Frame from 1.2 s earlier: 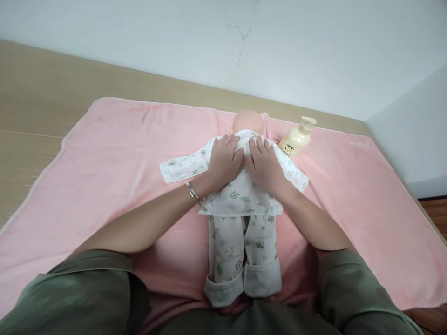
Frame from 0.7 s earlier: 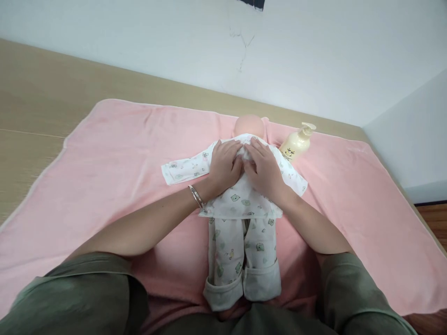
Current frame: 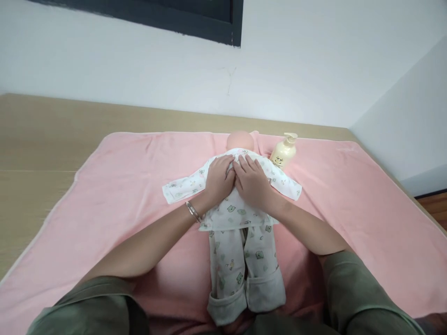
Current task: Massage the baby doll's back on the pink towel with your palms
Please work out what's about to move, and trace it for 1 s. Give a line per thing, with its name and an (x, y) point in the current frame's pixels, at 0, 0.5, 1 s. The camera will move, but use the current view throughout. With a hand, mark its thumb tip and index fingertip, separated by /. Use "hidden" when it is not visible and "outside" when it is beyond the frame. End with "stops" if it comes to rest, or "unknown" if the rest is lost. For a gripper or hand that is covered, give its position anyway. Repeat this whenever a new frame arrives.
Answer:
left hand: (232, 168)/(238, 160) (261, 130)/(279, 128) (269, 123)/(282, 127)
right hand: (237, 175)/(232, 162) (284, 139)/(284, 121) (283, 144)/(280, 137)

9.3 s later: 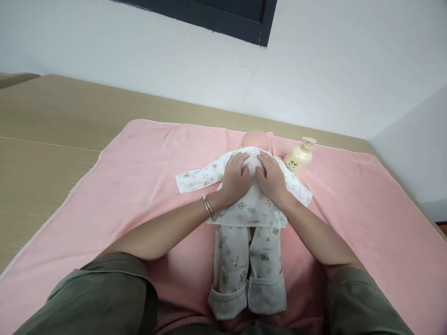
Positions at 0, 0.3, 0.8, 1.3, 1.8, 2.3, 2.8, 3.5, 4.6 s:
left hand: (245, 165)/(251, 156) (245, 166)/(249, 155) (245, 166)/(248, 157) (244, 165)/(249, 157) (251, 170)/(250, 158) (253, 171)/(251, 159) (252, 170)/(250, 157) (254, 172)/(252, 164) (254, 173)/(251, 164)
right hand: (258, 168)/(253, 157) (252, 176)/(246, 163) (252, 180)/(246, 165) (252, 174)/(251, 160) (259, 164)/(260, 153) (259, 166)/(262, 156) (260, 166)/(260, 162) (259, 165)/(263, 157) (259, 165)/(264, 156)

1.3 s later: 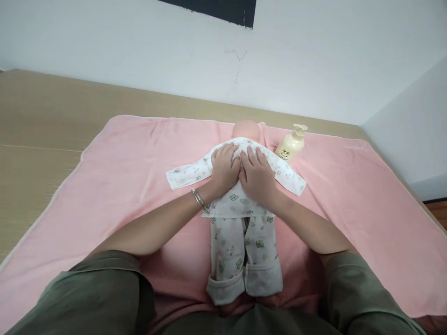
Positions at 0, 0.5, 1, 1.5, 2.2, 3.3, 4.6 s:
left hand: (235, 157)/(239, 149) (242, 162)/(240, 149) (244, 163)/(241, 150) (243, 161)/(241, 149) (245, 163)/(242, 155) (245, 164)/(242, 155) (241, 157)/(238, 148)
right hand: (243, 165)/(242, 151) (250, 155)/(251, 144) (250, 157)/(253, 146) (251, 157)/(251, 153) (250, 156)/(254, 148) (250, 156)/(255, 147) (245, 160)/(247, 149)

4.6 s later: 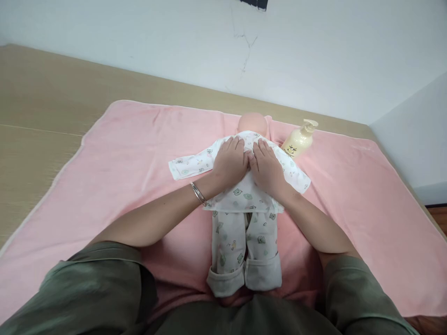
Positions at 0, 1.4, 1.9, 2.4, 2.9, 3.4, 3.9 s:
left hand: (247, 151)/(244, 142) (254, 160)/(251, 145) (245, 154)/(247, 142) (244, 154)/(240, 139) (242, 153)/(244, 141) (246, 158)/(246, 143) (241, 154)/(243, 142)
right hand: (250, 154)/(253, 143) (253, 151)/(255, 141) (255, 149)/(258, 137) (254, 158)/(253, 147) (251, 164)/(254, 146) (254, 158)/(256, 143) (259, 152)/(256, 135)

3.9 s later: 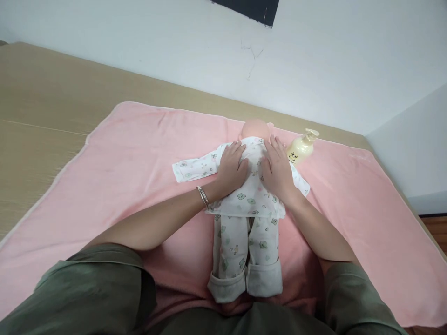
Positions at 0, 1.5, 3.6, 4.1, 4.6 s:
left hand: (244, 159)/(247, 147) (276, 118)/(293, 127) unknown
right hand: (262, 157)/(259, 141) (309, 136)/(310, 118) (216, 260)/(221, 211) (264, 209)/(235, 178) (241, 210)/(233, 185)

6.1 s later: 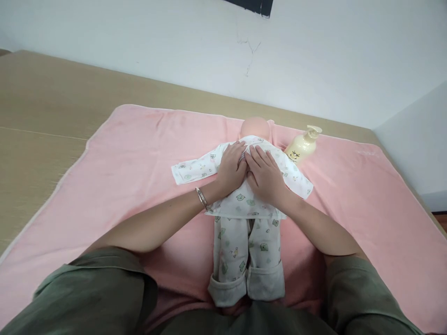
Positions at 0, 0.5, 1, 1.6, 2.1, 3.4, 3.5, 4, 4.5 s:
left hand: (243, 158)/(249, 147) (244, 157)/(250, 148) (252, 168)/(250, 151) (253, 166)/(251, 150) (251, 165)/(252, 150) (247, 158)/(245, 145) (250, 165)/(248, 148) (247, 162)/(246, 147) (246, 158)/(246, 144)
right hand: (249, 171)/(243, 155) (250, 173)/(243, 157) (259, 159)/(256, 145) (260, 156)/(259, 143) (260, 157)/(261, 143) (255, 167)/(254, 149) (259, 159)/(258, 145) (258, 162)/(257, 146) (255, 164)/(255, 147)

